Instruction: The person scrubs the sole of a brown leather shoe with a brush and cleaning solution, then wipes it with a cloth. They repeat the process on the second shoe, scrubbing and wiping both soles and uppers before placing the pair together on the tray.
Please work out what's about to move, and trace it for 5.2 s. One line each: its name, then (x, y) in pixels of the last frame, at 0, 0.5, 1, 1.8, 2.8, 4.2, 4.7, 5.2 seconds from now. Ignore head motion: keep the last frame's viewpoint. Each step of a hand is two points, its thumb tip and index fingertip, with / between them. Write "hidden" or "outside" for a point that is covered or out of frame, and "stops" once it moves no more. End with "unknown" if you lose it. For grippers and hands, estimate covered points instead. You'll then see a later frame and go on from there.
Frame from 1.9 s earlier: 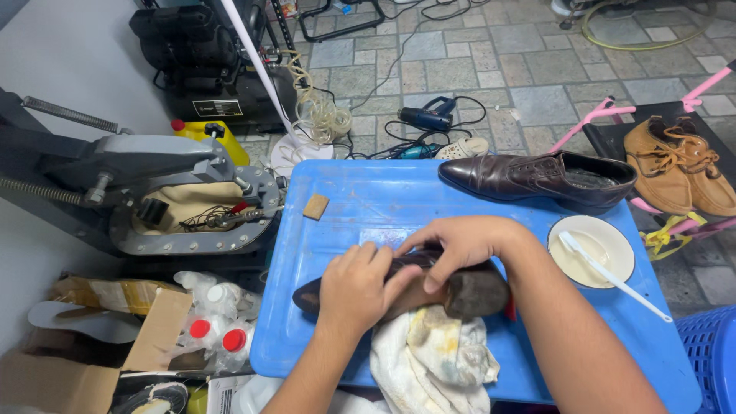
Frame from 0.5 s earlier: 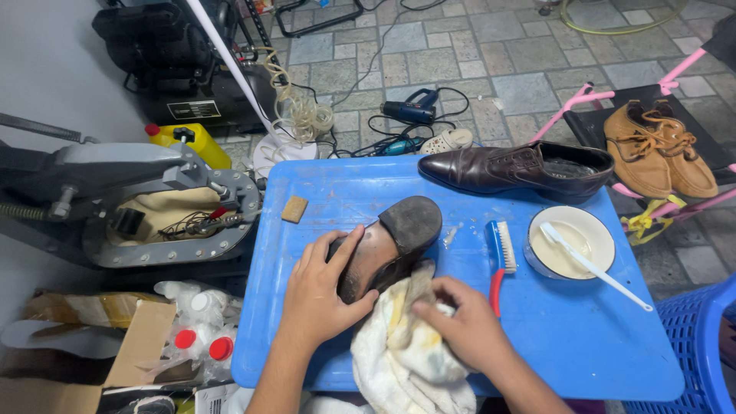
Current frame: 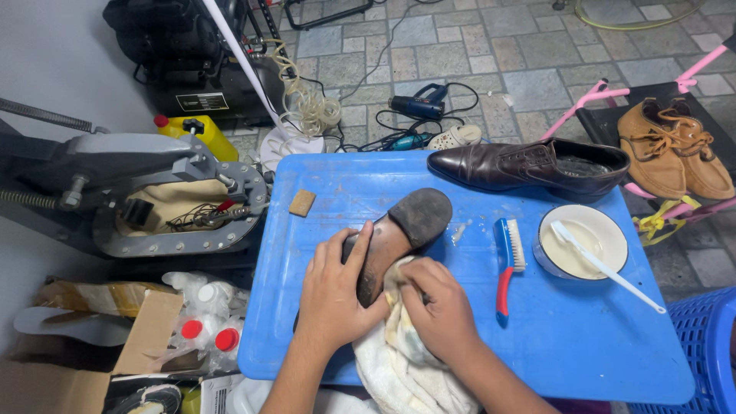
dark brown leather dress shoe: (375, 255) (339, 244) (348, 258) (360, 268) (362, 272) (372, 286) (369, 284) (359, 279)
stained white cloth: (408, 354) (450, 346) (459, 402) (462, 411) stops
blue and red scrub brush: (507, 266) (507, 266) (507, 266) (506, 256) (619, 267) (635, 253) (510, 282) (463, 264)
left hand: (385, 297)/(370, 221) (349, 278)/(323, 207) (353, 291)/(337, 217) (370, 253)/(348, 241) (388, 255)/(354, 252) (378, 257)/(355, 257) (376, 251)/(364, 240) (368, 242)/(357, 237)
right hand: (407, 287)/(403, 277) (501, 304)/(493, 292) (492, 407)/(468, 368) (474, 295)/(508, 271) (614, 285)/(628, 263) (620, 268)/(642, 243) (496, 293)/(512, 259) (453, 277)/(468, 254)

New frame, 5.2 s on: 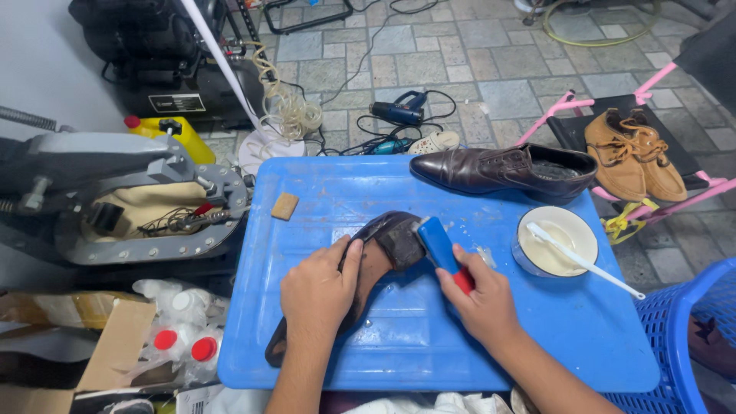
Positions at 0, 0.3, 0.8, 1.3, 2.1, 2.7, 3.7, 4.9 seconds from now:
blue and red scrub brush: (451, 262) (451, 262) (435, 240) (426, 251) (428, 248) (426, 274) (451, 239) (452, 245)
left hand: (357, 243)/(345, 239) (357, 241)/(346, 239) (356, 239)/(347, 238) (362, 247)/(358, 231) stops
right hand: (440, 276)/(454, 253) (438, 274)/(452, 250) (428, 258)/(442, 231) (421, 267)/(431, 242) (420, 262)/(432, 240) (420, 287)/(429, 263) (440, 254)/(451, 236) (440, 259)/(451, 236)

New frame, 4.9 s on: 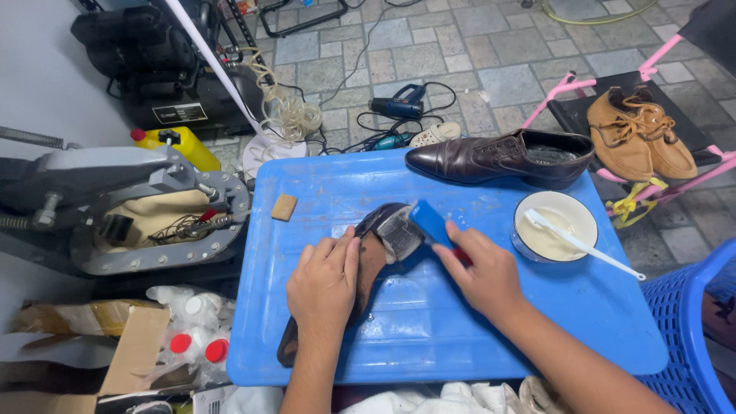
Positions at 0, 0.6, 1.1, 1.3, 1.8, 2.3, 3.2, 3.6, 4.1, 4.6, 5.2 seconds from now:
blue and red scrub brush: (446, 238) (579, 235) (579, 229) (592, 235) (483, 248) (449, 241) (421, 240) (417, 238) (418, 254) (447, 246) (432, 245)
right hand: (435, 253)/(445, 230) (570, 249)/(582, 226) (568, 242)/(581, 219) (585, 250)/(601, 225) (475, 269)/(479, 230) (438, 251)/(439, 220) (416, 259)/(418, 227) (413, 255)/(414, 224) (417, 270)/(417, 239) (437, 258)/(439, 227) (421, 261)/(428, 233)

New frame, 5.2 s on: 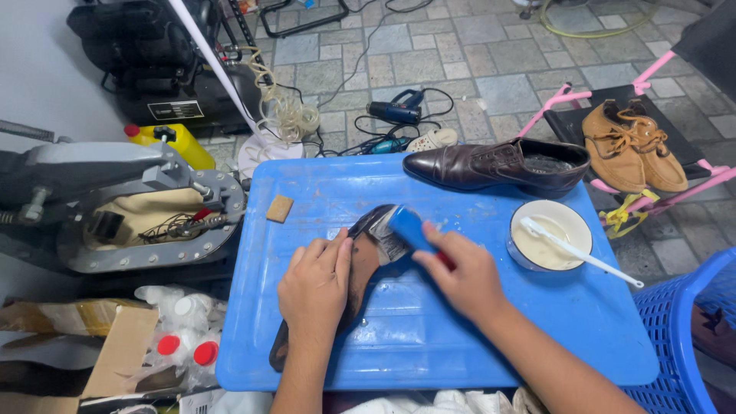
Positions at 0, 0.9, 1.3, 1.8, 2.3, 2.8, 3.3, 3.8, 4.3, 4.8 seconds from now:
blue and red scrub brush: (429, 245) (406, 256) (412, 267) (435, 250) (438, 229) (413, 233) (401, 255) (420, 258) (440, 236) (425, 231)
right hand: (418, 262)/(425, 233) (403, 272)/(405, 239) (411, 282)/(412, 250) (429, 263)/(431, 230) (427, 242)/(435, 211) (406, 250)/(412, 219) (401, 276)/(401, 243) (417, 269)/(419, 237) (424, 250)/(431, 222) (413, 250)/(421, 220)

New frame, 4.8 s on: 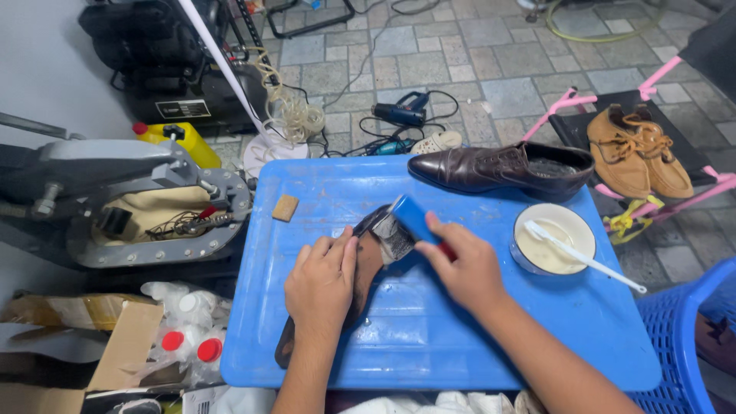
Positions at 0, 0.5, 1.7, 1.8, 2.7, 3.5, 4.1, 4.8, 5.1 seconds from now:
blue and red scrub brush: (430, 233) (415, 258) (426, 257) (427, 266) (436, 262) (427, 268) (409, 262) (434, 238) (437, 234)
right hand: (418, 252)/(426, 222) (412, 274)/(414, 242) (419, 272)/(423, 240) (421, 280)/(420, 248) (428, 270)/(435, 240) (421, 278)/(425, 247) (403, 271)/(410, 239) (420, 251)/(430, 225) (419, 252)/(429, 225)

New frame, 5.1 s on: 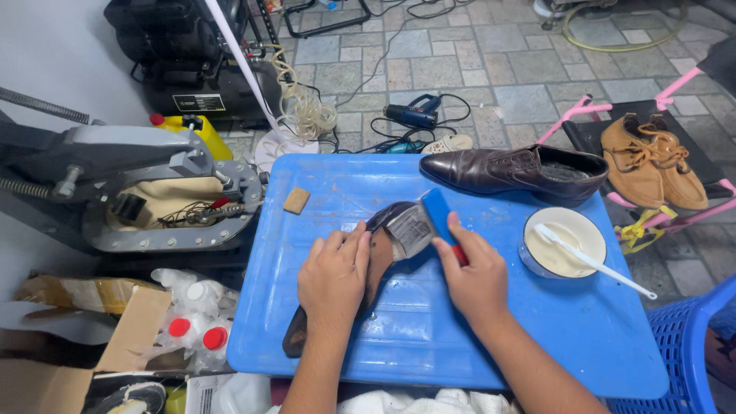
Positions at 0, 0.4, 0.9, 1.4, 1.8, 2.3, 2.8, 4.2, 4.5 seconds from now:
stained white cloth: (439, 402) (439, 402) (439, 402) (439, 402) (439, 402) (439, 402) outside (434, 328) (447, 327)
blue and red scrub brush: (449, 233) (418, 261) (418, 257) (432, 257) (474, 228) (459, 231) stops
right hand: (430, 250)/(441, 224) (416, 267)/(425, 238) (415, 265)/(423, 236) (420, 267)/(430, 237) (481, 241)/(480, 210) (485, 306)/(486, 278) outside (414, 272)/(404, 234) (436, 267)/(433, 235)

